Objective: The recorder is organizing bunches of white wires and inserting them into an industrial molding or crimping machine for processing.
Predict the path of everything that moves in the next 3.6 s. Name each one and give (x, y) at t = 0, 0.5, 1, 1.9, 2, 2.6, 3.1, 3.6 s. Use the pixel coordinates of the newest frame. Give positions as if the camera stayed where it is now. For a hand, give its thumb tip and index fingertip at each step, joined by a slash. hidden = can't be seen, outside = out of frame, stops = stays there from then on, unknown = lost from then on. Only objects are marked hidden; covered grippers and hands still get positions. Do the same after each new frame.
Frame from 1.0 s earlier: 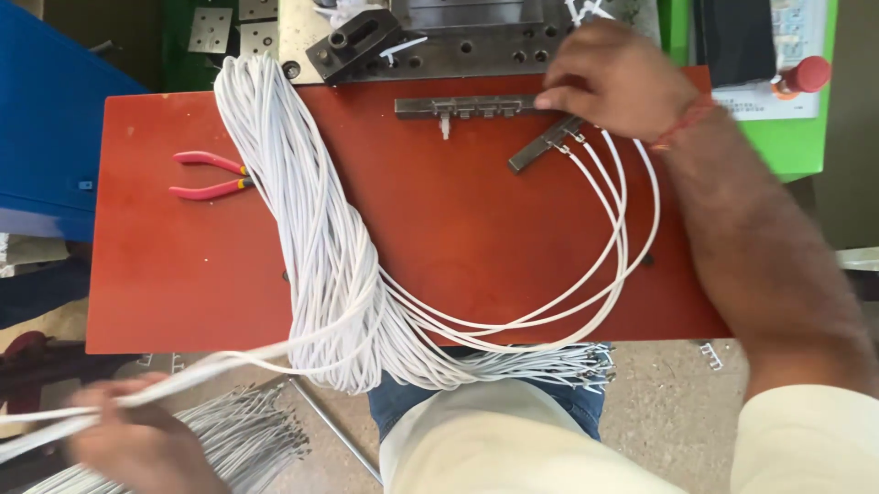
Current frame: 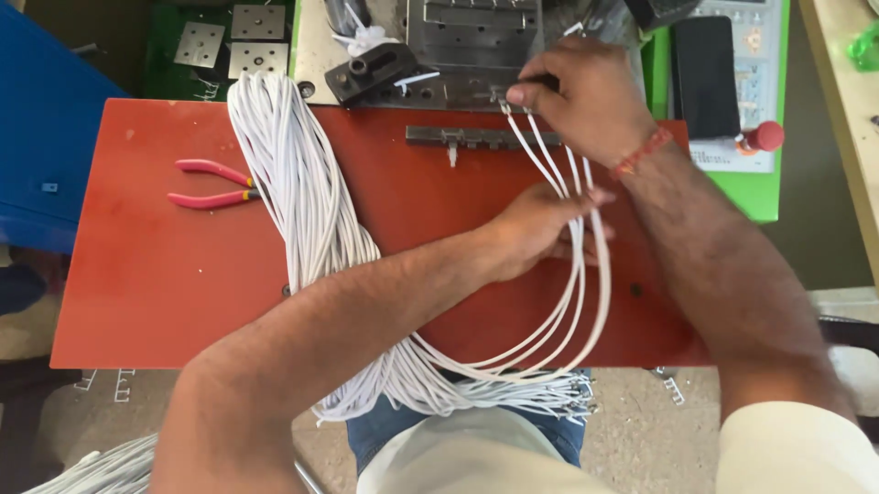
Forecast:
set of four white wires: (574, 285) (518, 238) (521, 231) (521, 236) (519, 237) (507, 239) (515, 225) (515, 225)
left hand: (602, 191)/(613, 194) (535, 57)/(546, 82) (512, 58)/(517, 88) (484, 53)/(488, 21) (480, 60)/(489, 28) (483, 86)/(489, 14) (394, 487)/(441, 471) (440, 406)/(439, 378)
right hand: (512, 93)/(527, 78) outside outside (522, 58)/(517, 24) (520, 61)/(517, 29) (504, 78)/(503, 27) (656, 299)/(657, 238) (631, 356)/(646, 333)

